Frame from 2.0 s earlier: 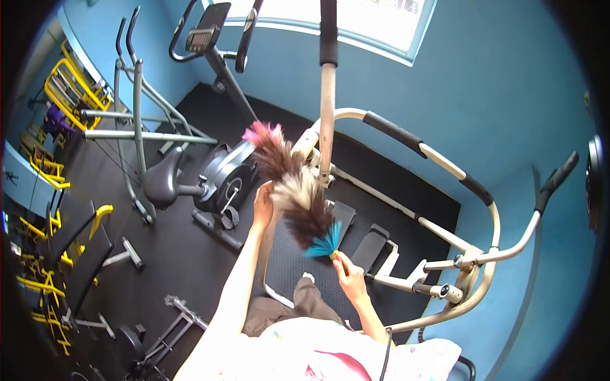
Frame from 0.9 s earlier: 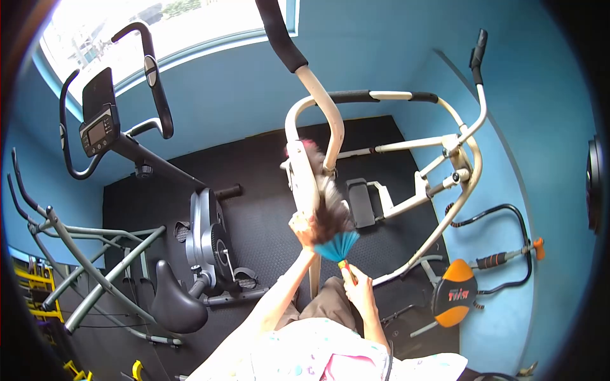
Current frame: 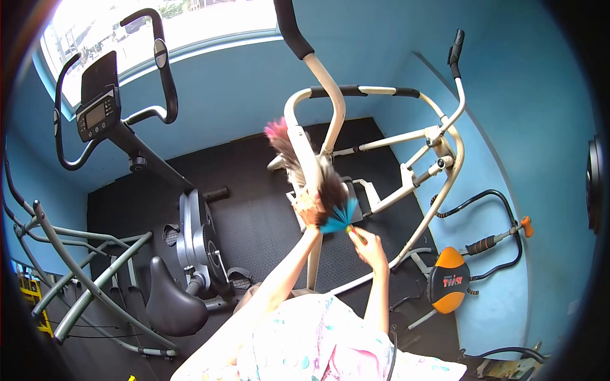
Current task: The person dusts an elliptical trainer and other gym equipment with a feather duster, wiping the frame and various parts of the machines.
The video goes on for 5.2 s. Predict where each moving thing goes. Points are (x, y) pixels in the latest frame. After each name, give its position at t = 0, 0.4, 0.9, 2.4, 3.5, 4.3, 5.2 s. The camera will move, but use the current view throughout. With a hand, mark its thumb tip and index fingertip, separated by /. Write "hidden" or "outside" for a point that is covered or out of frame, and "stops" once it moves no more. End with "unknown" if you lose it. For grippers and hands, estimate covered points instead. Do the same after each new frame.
multicolored feather duster: (316, 183) (320, 167) (319, 158) (329, 179) (331, 180) (318, 180) (327, 186)
right hand: (351, 234)/(352, 227) (347, 221)/(350, 216) (344, 201)/(347, 200) (385, 206)/(386, 199) (387, 208)/(387, 201) (374, 207)/(376, 200) (380, 219)/(383, 212)

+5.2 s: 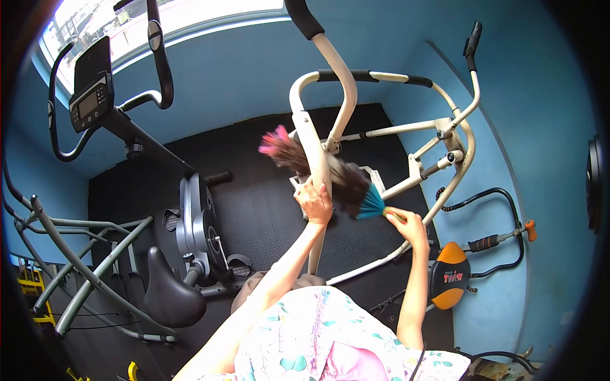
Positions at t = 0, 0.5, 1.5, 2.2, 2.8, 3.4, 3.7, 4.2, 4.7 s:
multicolored feather duster: (334, 177) (368, 206) (338, 176) (334, 175) (347, 188) (346, 231) (357, 229) (341, 237) (337, 236)
left hand: (323, 185)/(312, 177) (324, 185)/(311, 177) (323, 185)/(312, 179) (323, 185)/(311, 178) (323, 186)/(311, 180) (324, 185)/(313, 178) (325, 186)/(313, 178) (315, 185)/(316, 182) (291, 181)/(303, 171)
right hand: (389, 216)/(391, 208) (418, 257)/(421, 248) (366, 238)/(370, 233) (355, 237)/(358, 245) (367, 260)/(369, 268) (372, 291)/(373, 298) (368, 299)/(367, 305) (364, 304)/(363, 307) (366, 299)/(364, 301)

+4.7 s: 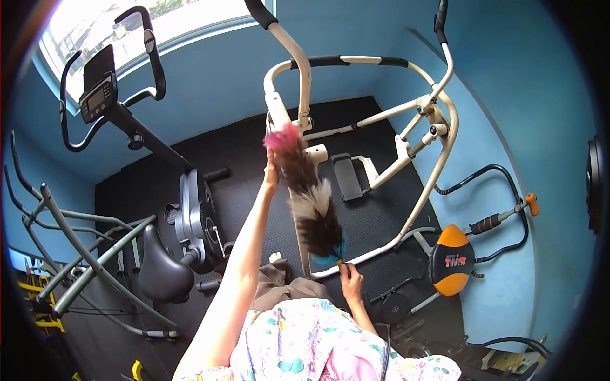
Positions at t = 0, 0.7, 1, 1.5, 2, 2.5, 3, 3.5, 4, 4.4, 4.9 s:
multicolored feather duster: (310, 200) (326, 233) (323, 233) (327, 200) (311, 167) (308, 187) (321, 227) (318, 258) (304, 253) (272, 166) (267, 149)
left hand: (262, 149)/(277, 144) (293, 148)/(286, 147) (307, 148)/(285, 145) (305, 149)/(286, 144) (305, 147)/(288, 145) (305, 146)/(287, 145) (300, 148)/(285, 145) (290, 150)/(290, 145) (266, 162)/(276, 162) (258, 164)/(268, 162) (240, 149)/(264, 143)
right hand: (343, 265)/(343, 269) (341, 287)/(338, 296) (348, 285)/(349, 292) (359, 241)/(363, 245) (328, 217)/(325, 227) (323, 229)/(323, 240) (338, 281)/(336, 292) (337, 319)/(336, 327) (354, 302)/(363, 304) (303, 243)/(306, 247) (282, 218)/(286, 227)

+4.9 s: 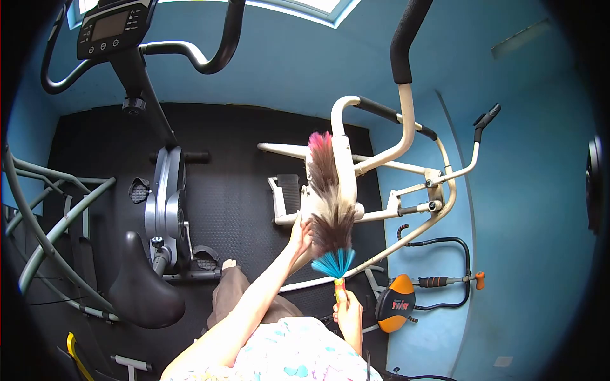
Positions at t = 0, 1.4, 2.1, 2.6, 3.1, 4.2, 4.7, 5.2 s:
multicolored feather duster: (331, 210) (357, 176) (363, 136) (362, 163) (349, 240) (290, 301) (293, 304) (297, 298)
left hand: (305, 201)/(329, 201) (341, 231)/(325, 202) (345, 231)/(335, 209) (347, 231)/(338, 211) (344, 230)/(334, 213) (322, 252)/(320, 244) stops
right hand: (341, 292)/(336, 295) (370, 257)/(363, 259) (384, 200)/(381, 202) (384, 240)/(380, 242) (346, 309)/(341, 307) (299, 346)/(295, 349) (300, 350)/(296, 350) (293, 339)/(286, 341)

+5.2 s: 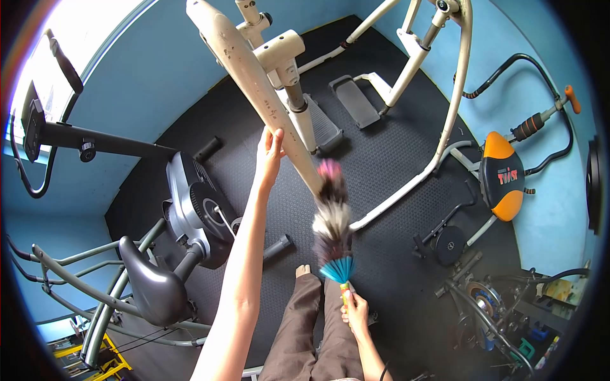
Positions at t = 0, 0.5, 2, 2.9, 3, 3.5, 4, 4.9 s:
multicolored feather duster: (333, 224) (338, 228) (317, 206) (346, 191) (351, 191) (325, 200) (323, 195) (334, 198)
left hand: (280, 127)/(283, 120) (281, 129)/(284, 121) (279, 132)/(283, 124) (260, 150)/(297, 143) (261, 152)/(296, 143) (248, 159)/(276, 142) (295, 162)/(295, 151) (289, 202)/(295, 179)
right hand: (348, 291)/(341, 298) (347, 288)/(340, 295) (332, 280)/(325, 284) (400, 283)/(405, 278) (403, 291)/(410, 284) (381, 278)/(390, 271) (370, 270)/(376, 265) (393, 260)/(394, 250)

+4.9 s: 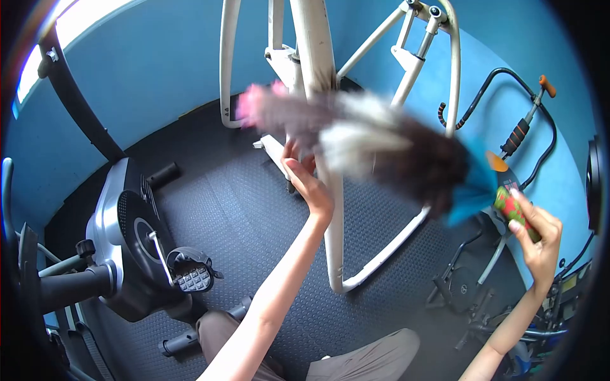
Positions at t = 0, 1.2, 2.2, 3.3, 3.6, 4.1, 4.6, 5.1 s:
multicolored feather duster: (376, 148) (395, 246) (375, 246) (358, 235) (358, 239) (361, 228) (452, 208) (373, 265)
left hand: (283, 163)/(292, 138) (288, 231)/(313, 222) (339, 222)/(323, 199) (332, 226)/(311, 203) (339, 225)/(323, 222) (336, 225)/(297, 197) (314, 220)/(293, 196) (295, 227)/(310, 218)
right hand: (514, 225)/(518, 191) (465, 309)/(468, 294) (436, 293)/(438, 274) (421, 219)/(415, 220) (418, 230)/(415, 231) (420, 288)/(413, 281) (498, 297)/(500, 281) (447, 288)/(445, 274)

